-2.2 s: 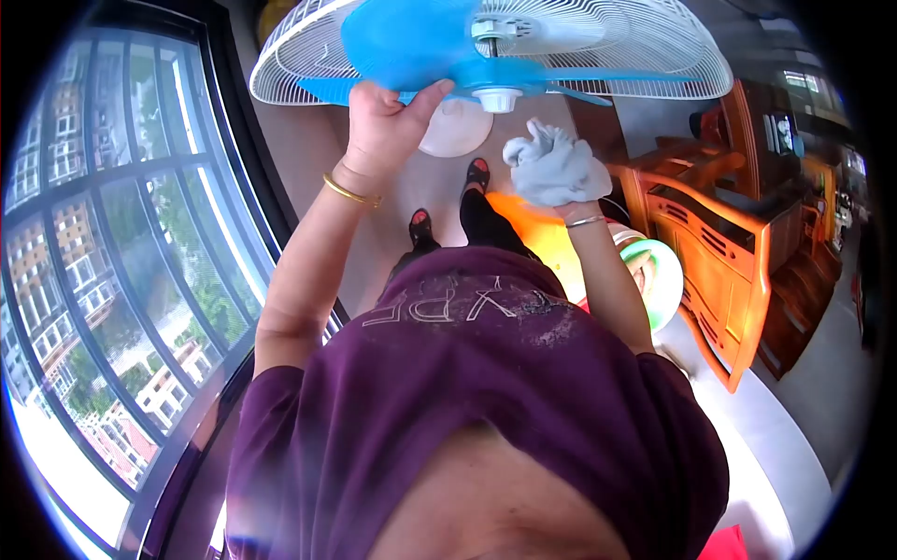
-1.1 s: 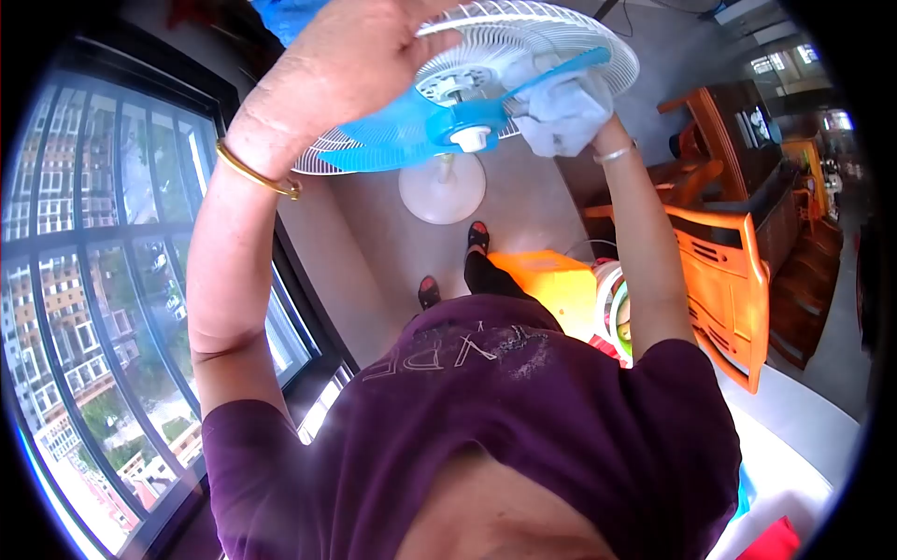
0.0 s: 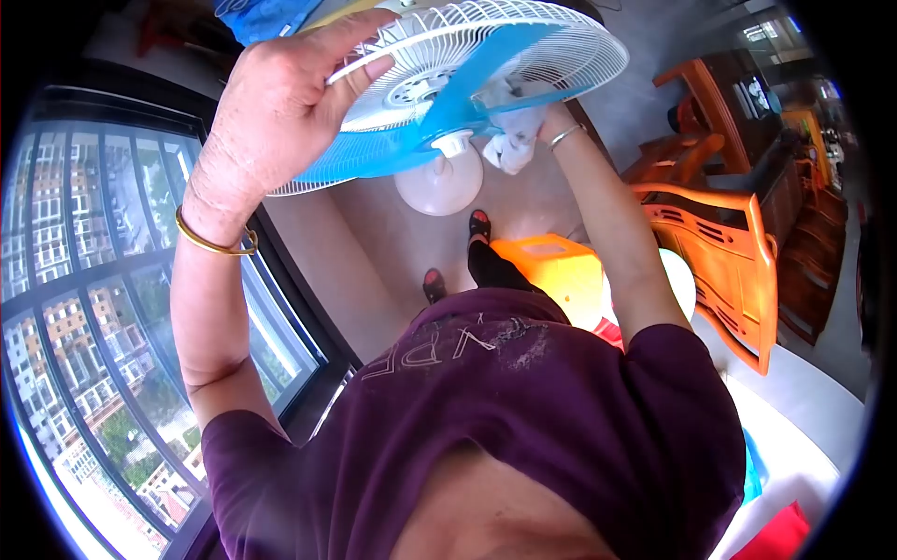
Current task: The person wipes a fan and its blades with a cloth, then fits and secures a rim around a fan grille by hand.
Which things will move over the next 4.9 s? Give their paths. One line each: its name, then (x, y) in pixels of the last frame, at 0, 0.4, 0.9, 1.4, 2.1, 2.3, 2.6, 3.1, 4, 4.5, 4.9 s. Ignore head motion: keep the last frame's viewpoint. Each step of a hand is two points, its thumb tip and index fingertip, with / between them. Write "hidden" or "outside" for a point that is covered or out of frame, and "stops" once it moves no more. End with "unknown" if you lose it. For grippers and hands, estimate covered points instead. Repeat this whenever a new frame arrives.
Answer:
light grey cloth: (514, 129) (530, 148) (574, 214) (518, 111) (458, 127) (465, 125) (460, 157) (435, 166) (392, 184) (501, 215) (357, 274)
left hand: (381, 69)/(391, 30) (385, 58)/(383, 31) (387, 64)/(391, 37) (375, 60)/(388, 31) (373, 62)/(384, 26) (365, 69)/(374, 34) (379, 72)/(382, 30) (367, 80)/(365, 30) (364, 110)/(349, 32) (288, 278)/(283, 260) (391, 268)/(399, 262)
right hand: (497, 91)/(486, 92) (529, 112)/(515, 112) (597, 191)/(578, 192) (525, 134)/(516, 123) (468, 125)/(454, 121) (471, 116)/(457, 113) (459, 113)/(444, 113) unknown

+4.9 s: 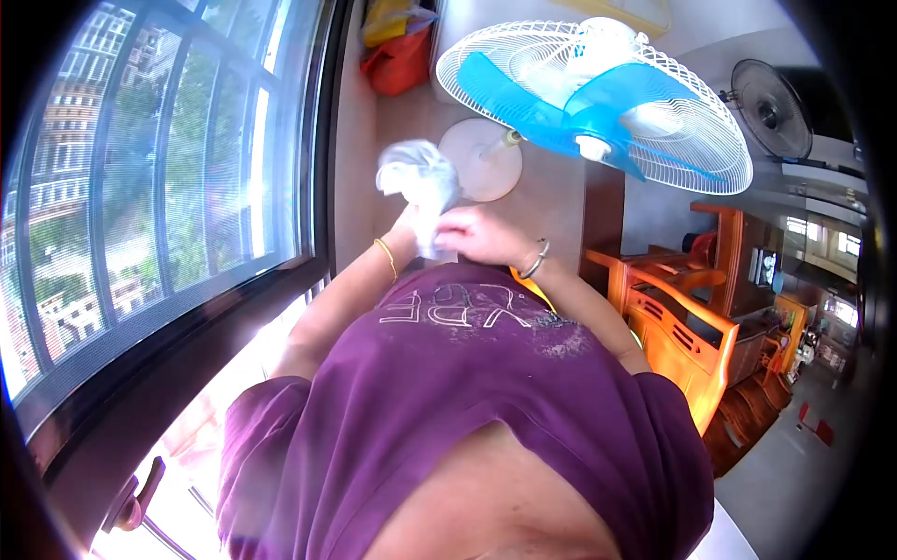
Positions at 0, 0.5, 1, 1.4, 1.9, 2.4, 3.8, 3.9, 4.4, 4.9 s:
light grey cloth: (419, 185) (383, 133) (511, 44) (494, 49) outside (779, 135) (637, 131) (633, 144) (681, 46) (569, 41)
white pedestal fan with blue blades: (594, 109) (594, 109) (619, 103) (634, 99) (674, 118) (657, 120) (623, 117) (624, 117) (621, 113) (617, 126)
left hand: (447, 200)/(452, 201) (423, 139)/(415, 100) (537, 72)/(547, 33) (534, 50)/(539, 34) (661, 58)/(681, 7) (634, 77)/(670, 30) (665, 117)/(616, 58) (666, 116)/(615, 57) (669, 109)/(613, 50) (663, 109)/(609, 53)
right hand: (449, 238)/(442, 232) (745, 68)/(742, 33) (689, 86)/(691, 67) (676, 68)/(686, 62) (689, 83)/(699, 15) unknown

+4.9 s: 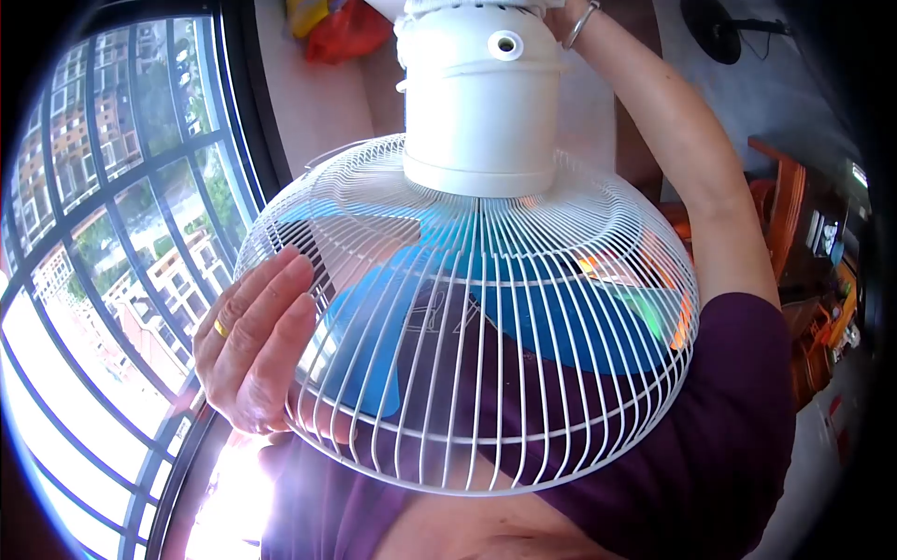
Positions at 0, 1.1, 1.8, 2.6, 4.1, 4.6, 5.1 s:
light grey cloth: (469, 7) (667, 166) (514, 376) (483, 456) hidden hidden hidden
white pedestal fan with blue blades: (476, 238) (485, 224) (478, 174) stops
white front fan grille: hidden hidden (582, 422) (582, 422) (591, 472) (579, 392) (473, 366)
left hand: (357, 422)/(306, 296) (374, 406)/(314, 273) (361, 476)/(343, 522) (483, 427)/(496, 433) (473, 372)/(475, 369) (456, 343)/(463, 332) (420, 361)/(422, 338)
right hand: (456, 46)/(433, 43) (677, 149)/(655, 140) (539, 368)/(530, 363) (490, 473)/(494, 467) (582, 521)/(587, 514) (584, 475)/(587, 461) (480, 446)/(487, 440)

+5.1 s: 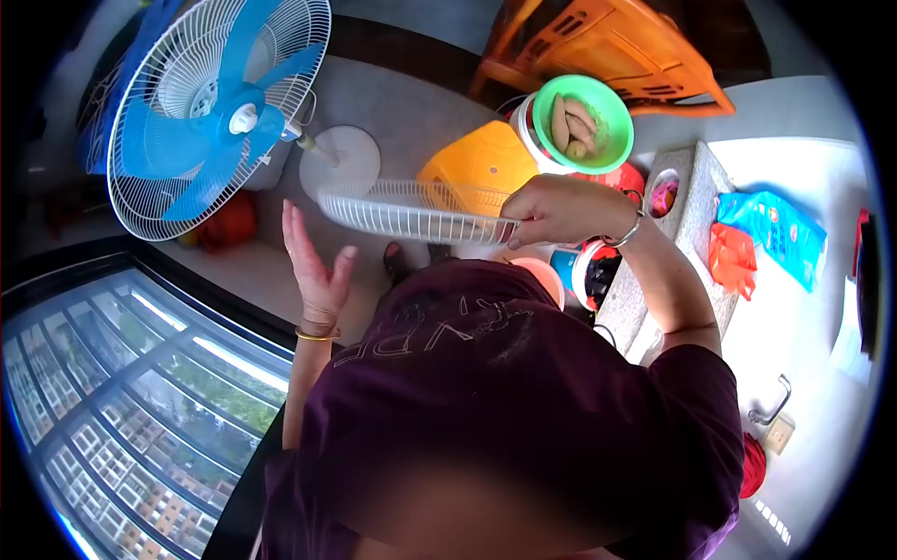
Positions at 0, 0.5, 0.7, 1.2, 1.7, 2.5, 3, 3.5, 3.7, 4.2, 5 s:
white front fan grille: (428, 214) (464, 247) (471, 257) (426, 235) (423, 239) (423, 225) (426, 222) (425, 220) (424, 220) (403, 236) (379, 248)
light blue plastic rim ring: hidden hidden hidden hidden hidden hidden hidden (577, 187) (575, 162) (575, 113) (398, 67)
left hand: (348, 239)/(303, 205) (438, 266)/(428, 253) (449, 275)/(434, 268) (411, 266)/(395, 270) (380, 284)/(366, 288) (383, 286)/(380, 290) (386, 281)/(381, 287) (384, 276)/(380, 281) (389, 272)/(382, 279) (378, 283)/(370, 293) (375, 276)/(370, 282)
right hand: (515, 238)/(522, 233) (518, 277)/(519, 271) (519, 282)/(520, 277) (574, 264)/(570, 262) (562, 216)/(560, 215) (550, 185)/(551, 184) (560, 186)/(564, 184) (616, 177)/(611, 172) (630, 171)/(623, 167) (615, 100)/(612, 105) (492, 56)/(481, 54)

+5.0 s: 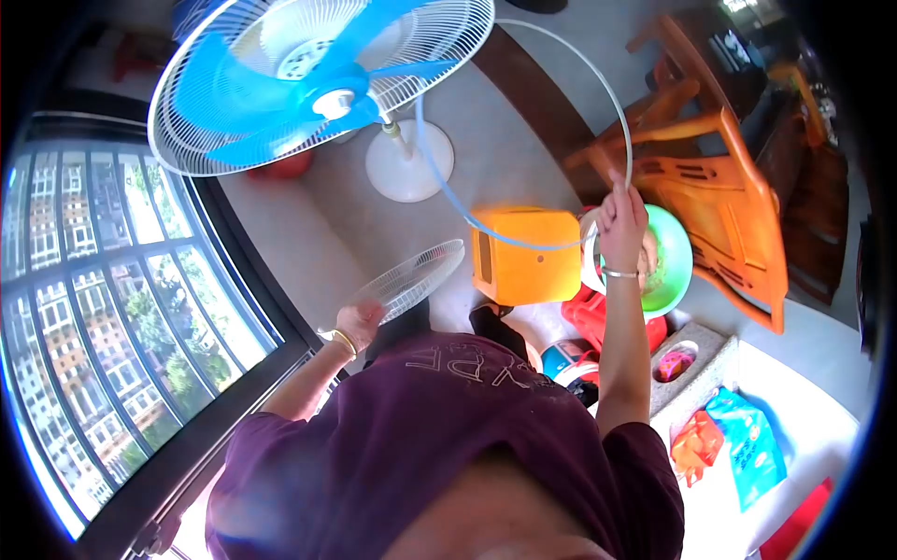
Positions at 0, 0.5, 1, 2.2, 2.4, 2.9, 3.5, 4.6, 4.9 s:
white front fan grille: (404, 284) (382, 289) (369, 293) (547, 274) (568, 276) (588, 280) (587, 288) (573, 282) (574, 281)
light blue plastic rim ring: (524, 136) (601, 189) (588, 220) (587, 293) (591, 288) (589, 280) (584, 281) stops
left hand: (386, 309)/(378, 311) (364, 310)/(354, 312) (282, 294)/(276, 304) (497, 261)/(485, 273) (527, 264)/(515, 276) (564, 295)/(552, 297) (591, 305)/(578, 306) stops
right hand: (618, 186)/(608, 175) (646, 239)/(636, 238) (637, 259)/(629, 254) (577, 300)/(563, 289) (569, 308)/(555, 296) (560, 317)/(545, 316) (560, 329)/(551, 326) (554, 334)/(556, 324) (550, 336)/(555, 325)

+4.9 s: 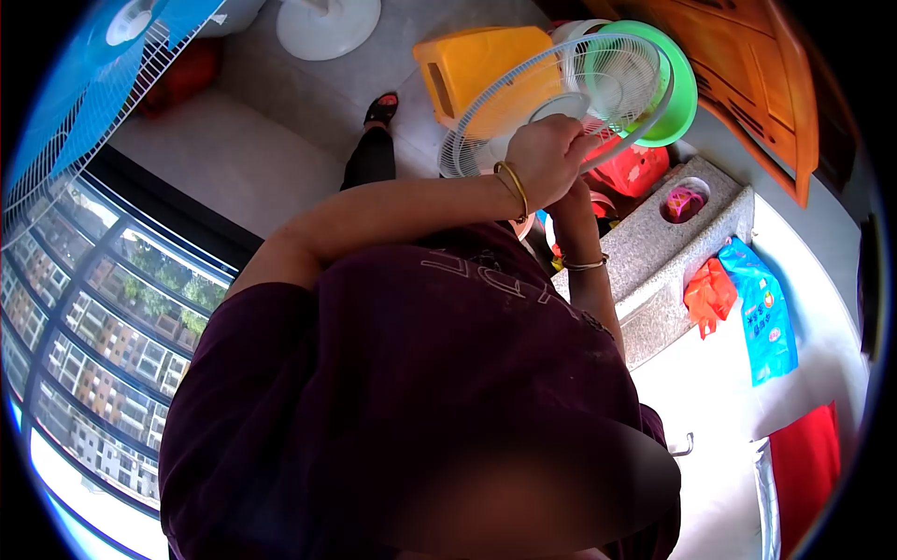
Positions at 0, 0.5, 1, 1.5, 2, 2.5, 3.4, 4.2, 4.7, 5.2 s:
white front fan grille: (558, 109) (577, 102) (560, 114) (504, 119) (480, 142) (411, 136) (407, 135) (296, 191) (415, 54) (442, 106)
light blue plastic rim ring: (563, 106) (573, 101) (557, 106) (504, 110) (483, 124) (408, 93) (404, 118) (283, 177) outside outside
left hand: (594, 141)/(576, 145) (604, 146)/(580, 143) (572, 153)/(570, 140) (520, 143)/(532, 124) (442, 123)/(458, 84) (357, 98)/(347, 31) (176, 140)/(177, 100) (150, 195)/(138, 32) unknown
right hand: (536, 183)/(540, 166) (527, 183)/(537, 153) (603, 163)/(616, 142) (565, 174)/(577, 154) (568, 159)/(584, 136) (557, 115)/(585, 86) (757, 147)/(765, 95) (612, 151)/(613, 91) (794, 164)/(785, 125) (837, 343)/(842, 247)

